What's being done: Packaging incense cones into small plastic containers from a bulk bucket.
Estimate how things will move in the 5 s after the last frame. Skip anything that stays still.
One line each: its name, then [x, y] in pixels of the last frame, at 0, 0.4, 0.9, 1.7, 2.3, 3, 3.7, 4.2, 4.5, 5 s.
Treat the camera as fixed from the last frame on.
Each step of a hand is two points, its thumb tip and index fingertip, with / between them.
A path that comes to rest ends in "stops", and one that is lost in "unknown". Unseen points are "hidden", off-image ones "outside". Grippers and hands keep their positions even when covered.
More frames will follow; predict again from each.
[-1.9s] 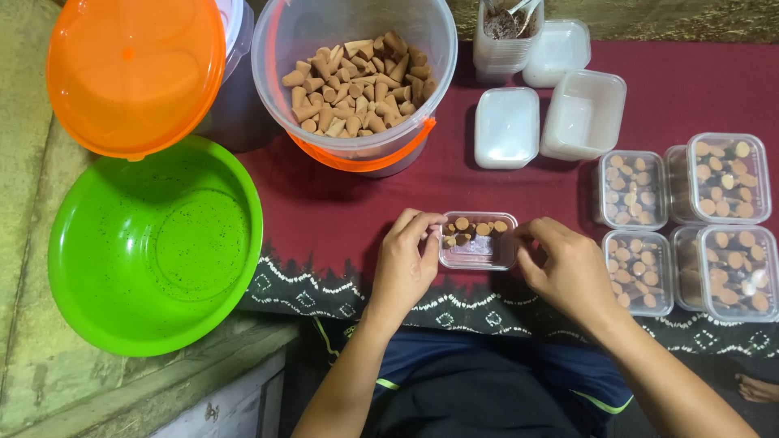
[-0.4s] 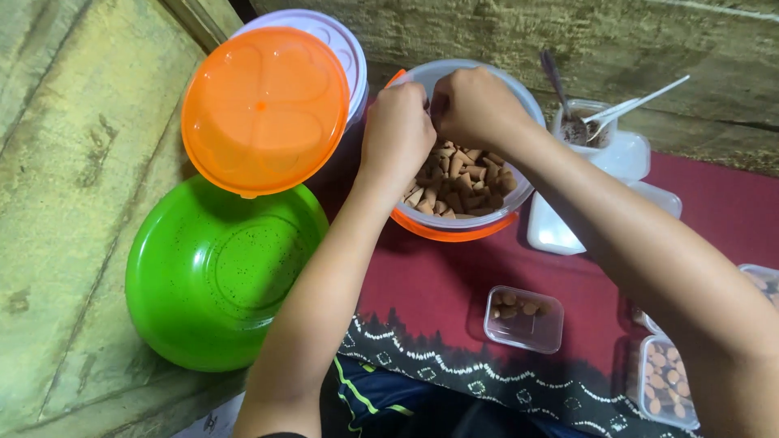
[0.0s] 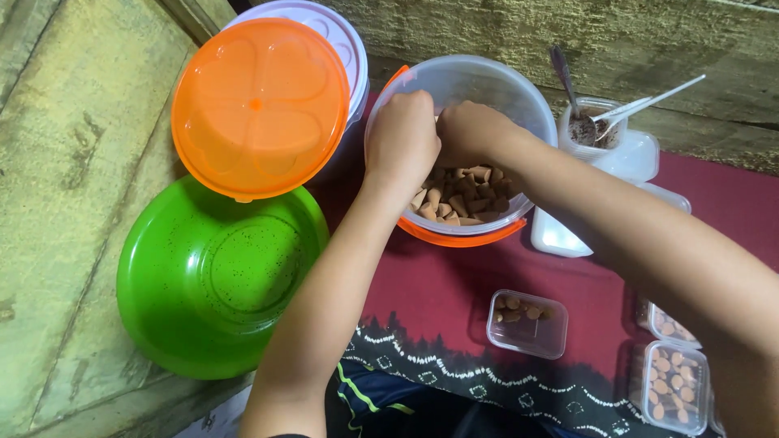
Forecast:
tan incense cone: hidden hidden hidden [596, 272] [562, 320] [527, 333] hidden hidden hidden hidden
left hand: [415, 132]/[421, 131] [417, 127]/[422, 124] [419, 107]/[442, 96] [601, 269]/[602, 271] [559, 322]/[568, 313] [512, 338]/[524, 331] [493, 318]/[501, 311] stops
right hand: [435, 153]/[453, 155] [433, 149]/[442, 149] [485, 135]/[457, 134] [571, 264]/[591, 251] [559, 326]/[560, 306] [534, 345]/[534, 327] [514, 342]/[516, 326] [502, 333]/[505, 330] [501, 334]/[502, 329] [497, 331]/[500, 326]

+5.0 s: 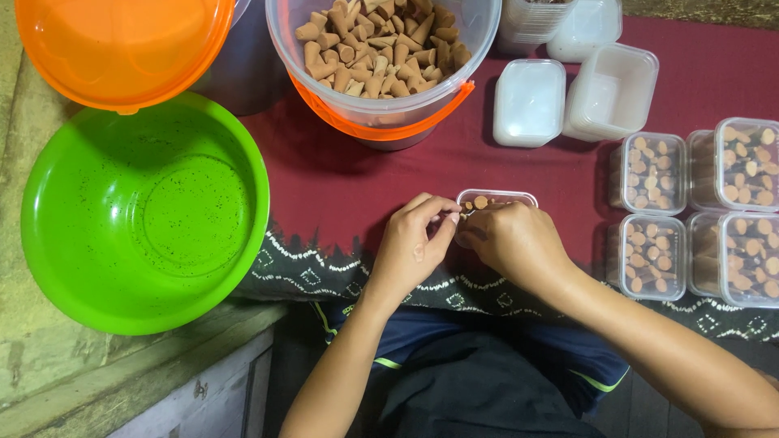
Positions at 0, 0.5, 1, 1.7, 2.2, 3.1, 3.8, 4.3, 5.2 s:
left hand: [453, 218]/[460, 211] [450, 213]/[459, 206] [447, 212]/[457, 206] [446, 206]/[454, 189] [455, 207]/[461, 190] stops
right hand: [465, 237]/[469, 232] [469, 237]/[473, 233] [468, 239]/[473, 235] [505, 222]/[505, 220] [517, 221]/[518, 214] [513, 236]/[520, 227] [501, 230]/[504, 222] [502, 208]/[502, 203] [505, 211]/[508, 205]

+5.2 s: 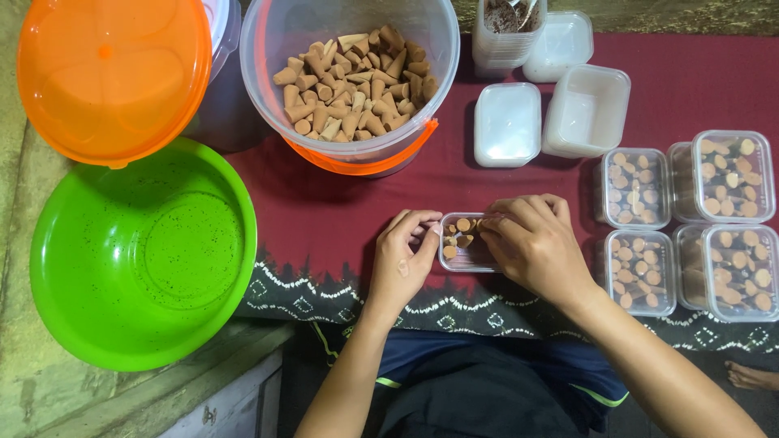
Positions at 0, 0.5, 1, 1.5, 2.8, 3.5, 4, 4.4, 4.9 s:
tan incense cone: hidden hidden hidden hidden hidden [337, 43] [329, 35] [403, 55] [499, 243]
left hand: [434, 230]/[441, 217] [433, 229]/[440, 215] [429, 224]/[437, 205] [299, 16]/outside [296, 37]/[313, 30] [326, 48]/[338, 33] [325, 51]/[330, 39] [377, 60]/[378, 25] [489, 249]/[494, 235]
right hand: [487, 232]/[489, 226] [487, 237]/[489, 230] [481, 225]/[483, 209] [339, 29]/[345, 20] [344, 47]/[357, 48] [347, 58]/[351, 43] [343, 40]/[341, 29] [416, 78]/[410, 38] [494, 255]/[496, 233]

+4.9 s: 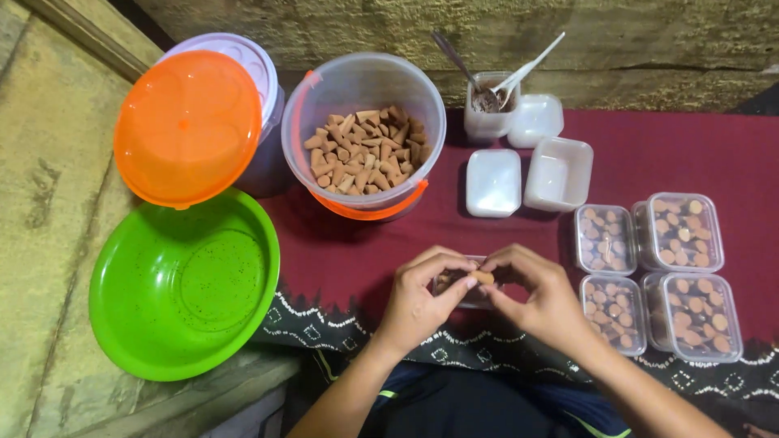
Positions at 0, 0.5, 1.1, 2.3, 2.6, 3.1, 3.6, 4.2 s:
tan incense cone: [482, 277] [482, 278] hidden hidden hidden hidden hidden [425, 267]
left hand: [472, 281]/[476, 269] [412, 270]/[418, 256] [413, 273]/[419, 259] [406, 273]/[412, 262] [406, 273]/[412, 262] [405, 271]/[411, 260] [402, 272]/[408, 261] [418, 285]/[425, 271]
right hand: [479, 288]/[481, 269] [487, 288]/[487, 279] [486, 292]/[481, 273] [461, 298]/[463, 296] [457, 297]/[461, 293] [470, 288]/[474, 286] [470, 285]/[475, 286] [485, 290]/[492, 285]

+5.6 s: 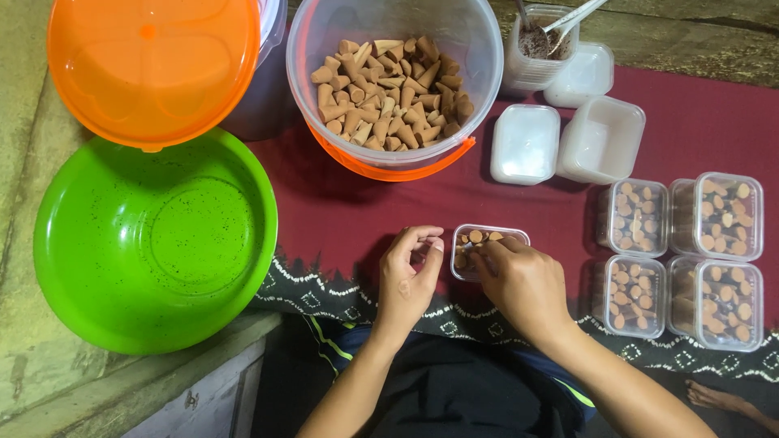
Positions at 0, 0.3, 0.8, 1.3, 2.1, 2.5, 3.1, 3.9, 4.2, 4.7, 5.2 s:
tan incense cone: hidden hidden hidden hidden hidden hidden hidden hidden [389, 46] [445, 45] [523, 214]
left hand: [438, 245]/[443, 234] [438, 246]/[445, 236] [436, 245]/[441, 236] [437, 242]/[442, 232] [469, 155]/[469, 123] [380, 22]/[391, 6] [381, 95]/[382, 83] [372, 88]/[377, 86] [371, 89]/[377, 85] [419, 27]/[436, 22] [494, 208]/[511, 192]
right hand: [478, 258]/[488, 255] [474, 258]/[484, 256] [472, 261]/[481, 256] [500, 261]/[506, 257] [480, 143]/[482, 120] [414, 28]/[420, 9] [412, 76]/[415, 84] [406, 96]/[407, 94] [402, 105]/[398, 97] [460, 61]/[455, 27] [520, 231]/[514, 197]

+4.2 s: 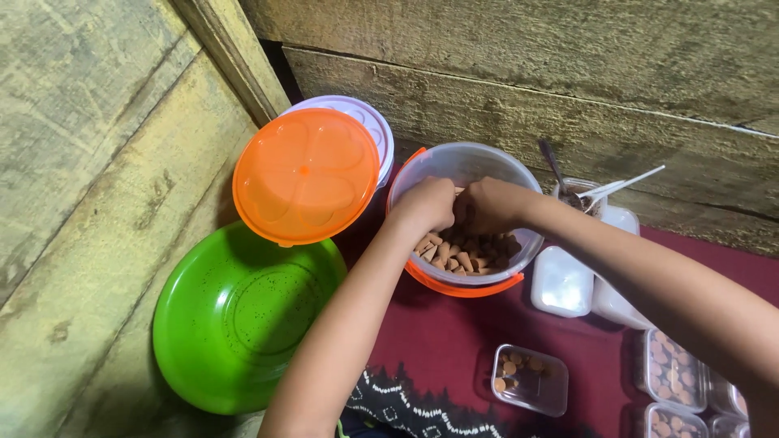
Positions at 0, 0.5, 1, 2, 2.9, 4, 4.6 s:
tan incense cone: [459, 191] [511, 210] [566, 345] hidden hidden hidden hidden
left hand: [441, 219]/[445, 216] [494, 199]/[506, 196] [543, 335]/[557, 324] [485, 340]/[495, 332] [485, 341]/[495, 334] [494, 347]/[501, 337] [499, 352]/[506, 339]
right hand: [463, 233]/[460, 226] [520, 220]/[518, 198] [564, 359]/[559, 328] [532, 386]/[533, 381] [536, 378]/[534, 381] [542, 384]/[547, 378] [542, 376]/[546, 359]

